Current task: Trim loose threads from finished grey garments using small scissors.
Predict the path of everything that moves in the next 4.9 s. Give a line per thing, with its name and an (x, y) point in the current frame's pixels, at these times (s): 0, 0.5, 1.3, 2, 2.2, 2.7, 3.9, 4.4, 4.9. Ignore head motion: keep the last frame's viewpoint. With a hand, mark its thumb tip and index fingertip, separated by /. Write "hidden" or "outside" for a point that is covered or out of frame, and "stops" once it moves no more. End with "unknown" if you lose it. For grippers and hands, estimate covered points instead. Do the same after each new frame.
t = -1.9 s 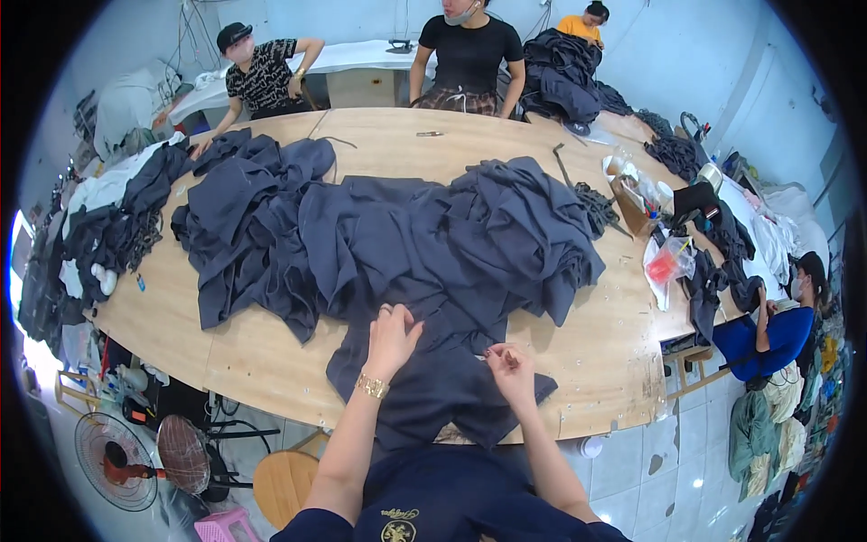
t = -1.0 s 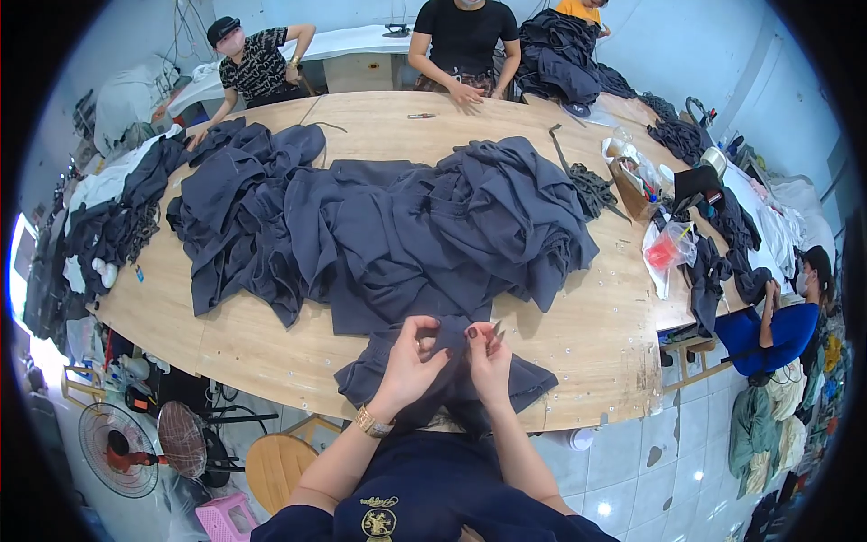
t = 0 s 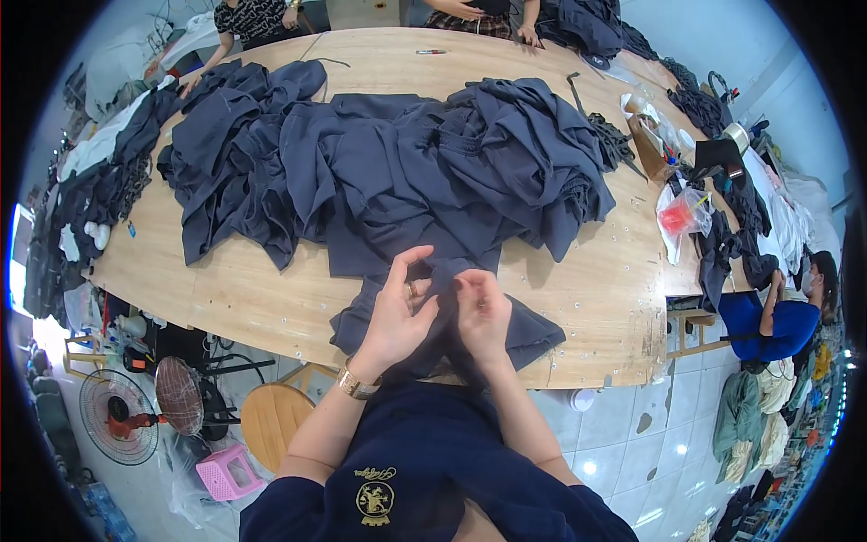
dark grey shorts: (446, 322) (441, 321) (446, 319) (442, 321) (444, 320) (443, 321) (427, 329) stops
small red thread snips: (482, 301) (471, 299) (500, 283) (479, 297) (518, 276) (479, 267) (455, 299) (450, 302) (470, 296)
left hand: (437, 302)/(430, 253) (435, 298)/(428, 254) (435, 296)/(429, 255) (428, 294)/(425, 271) (426, 290)/(423, 270) (426, 294)/(429, 271) (416, 275)/(421, 278) stops
right hand: (460, 281)/(461, 277) (450, 283)/(453, 273) (466, 274)/(462, 277) (456, 277)/(457, 274) (489, 268)/(479, 274) (459, 269)/(458, 285) (447, 310)/(468, 314) (443, 310)/(461, 314) unknown

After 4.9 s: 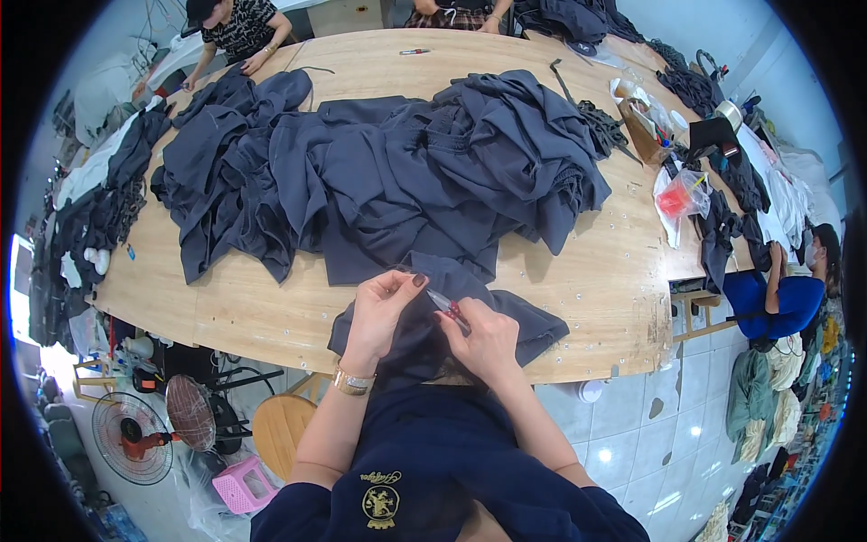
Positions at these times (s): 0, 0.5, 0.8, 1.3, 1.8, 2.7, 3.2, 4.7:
dark grey shorts: (427, 329) (440, 330) (448, 327) (452, 325) (453, 329) (451, 323) (451, 327) (449, 333)
small red thread snips: (469, 297) (487, 289) (487, 294) (476, 294) (468, 295) (480, 295) (471, 304) (481, 271)
left hand: (419, 281)/(423, 284) (431, 292)/(432, 293) (445, 293)/(444, 296) (446, 290)/(445, 293) (455, 298)/(449, 289) (446, 299)/(437, 258) (443, 301)/(436, 260) (441, 300)/(439, 272)

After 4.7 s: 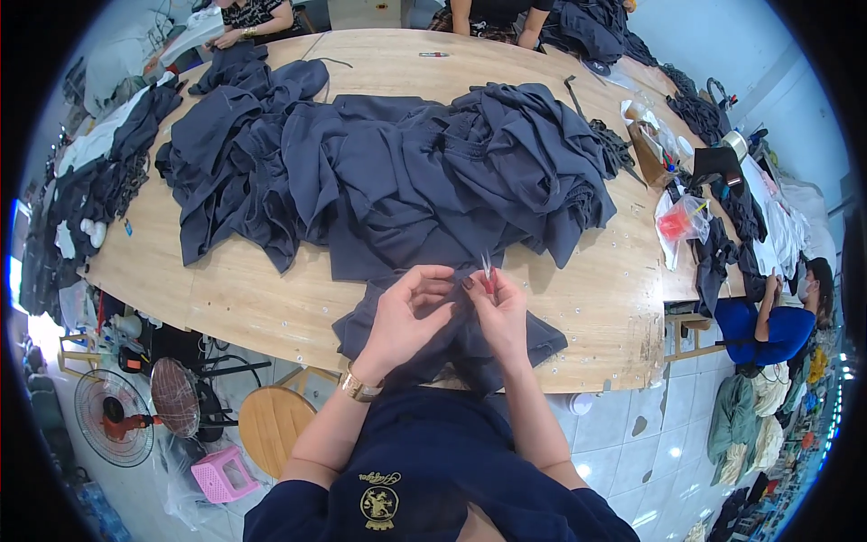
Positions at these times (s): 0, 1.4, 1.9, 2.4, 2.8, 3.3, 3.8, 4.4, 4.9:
dark grey shorts: (454, 336) (439, 340) (446, 333) (439, 302) (452, 310) (449, 310) (435, 303) stops
small red thread snips: (489, 278) (458, 287) (535, 275) (515, 284) (500, 295) (490, 303) (480, 313) (465, 312) (481, 313)
left hand: (449, 303)/(449, 275) (426, 283)/(430, 279) (449, 289)/(414, 279) (442, 299)/(440, 333) (445, 285)/(447, 293) (440, 285)/(446, 285) (445, 289)/(455, 287) (441, 288)/(452, 301) (438, 285)/(446, 294)
right hand: (468, 281)/(468, 283) (442, 303)/(441, 293) (504, 282)/(513, 274) (495, 284)/(500, 291) (476, 303)/(479, 312) (474, 299)/(471, 297) (469, 301)/(473, 284) (475, 299)/(473, 277) (474, 300)/(481, 280)

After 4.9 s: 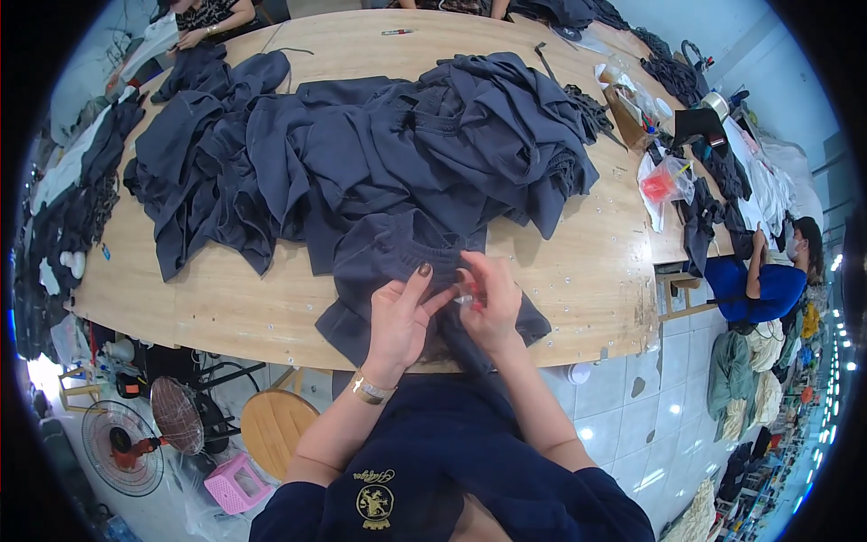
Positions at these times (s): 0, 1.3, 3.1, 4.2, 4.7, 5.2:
small red thread snips: (470, 295) (464, 279) (561, 263) (519, 264) (450, 301) (483, 275)
right hand: (461, 282)/(466, 261) (455, 286)/(481, 283) (524, 252)/(524, 257) (498, 247)/(491, 249) (458, 280)/(458, 273) (465, 264)/(467, 246)

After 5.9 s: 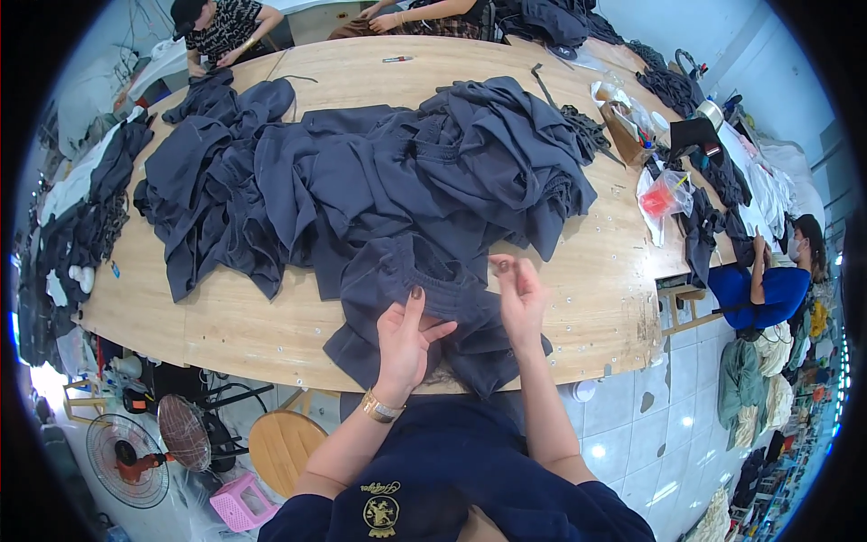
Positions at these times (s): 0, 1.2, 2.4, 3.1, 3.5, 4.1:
small red thread snips: (522, 282) (490, 288) (470, 313) (484, 338) (455, 305) (458, 307)
left hand: (413, 291)/(435, 299) (375, 271)/(406, 266) (410, 298)/(433, 294) (420, 310)/(424, 302) (426, 320)/(430, 297) (441, 327)/(444, 305)
right hand: (498, 268)/(496, 264) (488, 275)/(475, 292) (449, 307)/(454, 311) (454, 335)/(463, 322) (454, 314)/(469, 302) (454, 317)/(476, 311)

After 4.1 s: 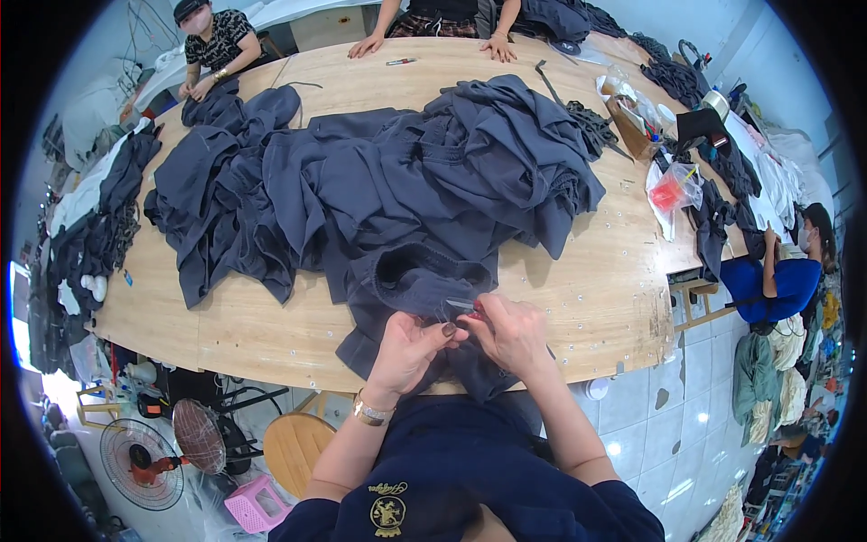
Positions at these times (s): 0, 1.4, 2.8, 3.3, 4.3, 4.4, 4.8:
dark grey shorts: (433, 318) (426, 320) (436, 317) (434, 316) (505, 326) (505, 322) (508, 314)
small red thread snips: (467, 308) (471, 317) (457, 325) (455, 325) (463, 295) stops
left hand: (450, 328)/(453, 306) (452, 331)/(453, 305) (432, 339)/(435, 304) (449, 344)/(449, 307) (425, 297)/(442, 294) (431, 289)/(447, 289) (430, 308)/(423, 276)
right hand: (463, 318)/(485, 311) (467, 326)/(487, 317) (454, 337)/(473, 325) (457, 336)/(474, 323) (455, 307)/(462, 307) stops

